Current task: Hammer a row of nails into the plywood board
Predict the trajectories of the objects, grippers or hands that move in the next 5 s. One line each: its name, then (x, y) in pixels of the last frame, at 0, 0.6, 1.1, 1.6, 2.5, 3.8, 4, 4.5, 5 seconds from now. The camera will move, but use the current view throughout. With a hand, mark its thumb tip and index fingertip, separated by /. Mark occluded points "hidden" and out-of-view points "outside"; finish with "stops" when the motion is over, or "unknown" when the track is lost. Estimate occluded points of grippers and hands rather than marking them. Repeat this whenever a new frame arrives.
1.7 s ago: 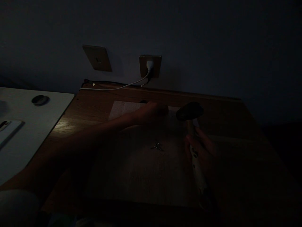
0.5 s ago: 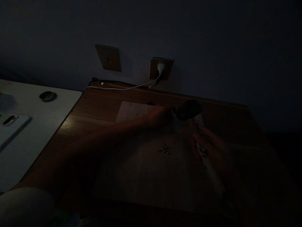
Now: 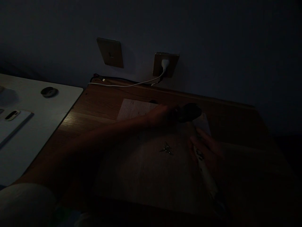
black-headed mallet with pale handle: (198, 150) (193, 151) (193, 151) (197, 151) (201, 151) (199, 151) (205, 152) (185, 150) (186, 152)
left hand: (173, 120)/(181, 112) (172, 118)/(179, 111) (171, 118)/(179, 111) (147, 132)/(150, 127) (142, 143)/(145, 147) (165, 117)/(169, 120) (164, 118)/(171, 115) (164, 117)/(172, 109) (162, 120)/(168, 113)
right hand: (188, 134)/(188, 138) (186, 135)/(182, 133) (185, 135)/(183, 138) (189, 135)/(189, 141) (192, 134)/(192, 141) (190, 133)/(191, 139) (191, 134)/(192, 139) (175, 133)/(175, 134) (178, 133)/(177, 138)

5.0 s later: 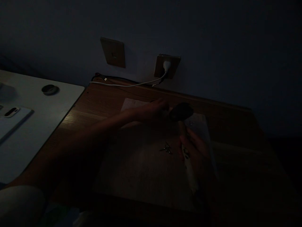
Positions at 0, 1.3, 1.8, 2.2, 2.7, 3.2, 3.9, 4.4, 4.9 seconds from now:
black-headed mallet with pale handle: (185, 151) (190, 148) (181, 147) (174, 148) (187, 148) (192, 149) (191, 148) (189, 149) (178, 147)
small metal nail: hidden hidden (162, 111) (159, 108) (159, 112) (159, 116) stops
small metal nail: hidden (169, 149) (169, 149) (169, 149) (169, 149) hidden hidden hidden (154, 108)
left hand: (162, 120)/(169, 113) (157, 116)/(161, 115) (157, 116)/(162, 114) (158, 117)/(164, 108) (159, 123)/(163, 119) (173, 156)/(170, 160) (150, 114)/(152, 115) (149, 114)/(151, 116) (150, 115)/(157, 109)
right hand: (178, 133)/(177, 137) (184, 130)/(183, 139) (173, 129)/(173, 135) (165, 131)/(167, 137) (180, 129)/(180, 136) (185, 130)/(185, 134) (186, 130)/(184, 137) (183, 130)/(182, 138) (169, 129)/(170, 136)

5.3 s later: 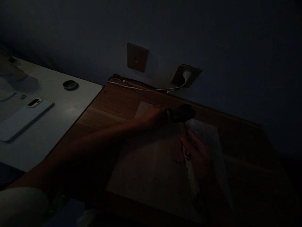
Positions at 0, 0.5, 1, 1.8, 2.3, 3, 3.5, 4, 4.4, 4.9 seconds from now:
black-headed mallet with pale handle: (187, 154) (184, 155) (188, 157) (214, 158) (213, 158) (207, 156) (200, 156) (181, 150) (180, 149) (177, 150)
small metal nail: (168, 114) (168, 113) (169, 114) (169, 121) stops
left hand: (165, 120)/(172, 113) (164, 120)/(173, 112) (164, 120)/(172, 112) (174, 146)/(176, 149) (167, 156)/(168, 160) (159, 118)/(163, 118) (159, 119)/(161, 119) (159, 117)/(165, 113) (159, 118)/(167, 113) (158, 118)/(167, 111)
right hand: (178, 135)/(178, 141) (175, 137)/(175, 141) (181, 138)/(180, 140) (210, 137)/(208, 143) (207, 138)/(206, 142) (202, 137)/(199, 144) (193, 137)/(192, 143) (172, 132)/(173, 136) (171, 131)/(172, 137) (169, 132)/(168, 132)

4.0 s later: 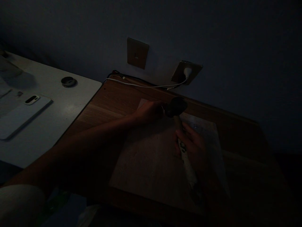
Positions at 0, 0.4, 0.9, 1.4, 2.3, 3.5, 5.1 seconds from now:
black-headed mallet with pale handle: (182, 146) (182, 145) (178, 146) (177, 147) (208, 175) (176, 145) (187, 172)
small metal nail: (163, 110) (163, 110) (162, 108) (162, 108) (158, 106) stops
small metal nail: (178, 157) (178, 157) hidden hidden hidden (157, 111) (151, 105)
left hand: (159, 114)/(165, 110) (160, 115)/(167, 110) (158, 115)/(168, 108) (159, 115)/(167, 108) (179, 172)/(175, 169) (152, 113)/(155, 112) (153, 114)/(157, 108)
right hand: (173, 128)/(174, 132) (172, 127)/(173, 133) (170, 128)/(169, 129) (169, 130)/(168, 131) (197, 154)/(196, 159) (166, 127)/(168, 132) (190, 183)/(187, 164)

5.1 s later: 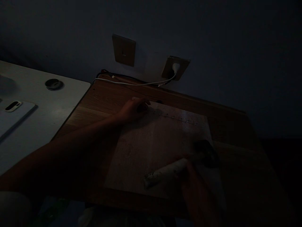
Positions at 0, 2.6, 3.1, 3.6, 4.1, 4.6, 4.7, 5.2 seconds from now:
black-headed mallet with pale handle: (182, 165) (171, 148) stops
left hand: (145, 112)/(149, 106) (173, 171)/(177, 163) (109, 149)/(122, 145) (126, 128)/(131, 127) (146, 97)/(150, 95) (141, 103)/(142, 105) (140, 103)/(141, 105) (139, 103)/(140, 107)

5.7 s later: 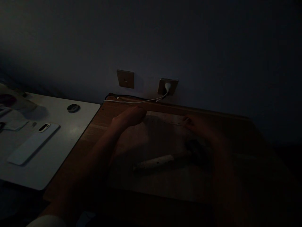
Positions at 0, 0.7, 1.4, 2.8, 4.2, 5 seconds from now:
left hand: (140, 116)/(142, 119) (141, 116)/(143, 118) (146, 116)/(148, 118) (147, 118)/(150, 121) (147, 117)/(150, 121) (148, 115)/(149, 117)

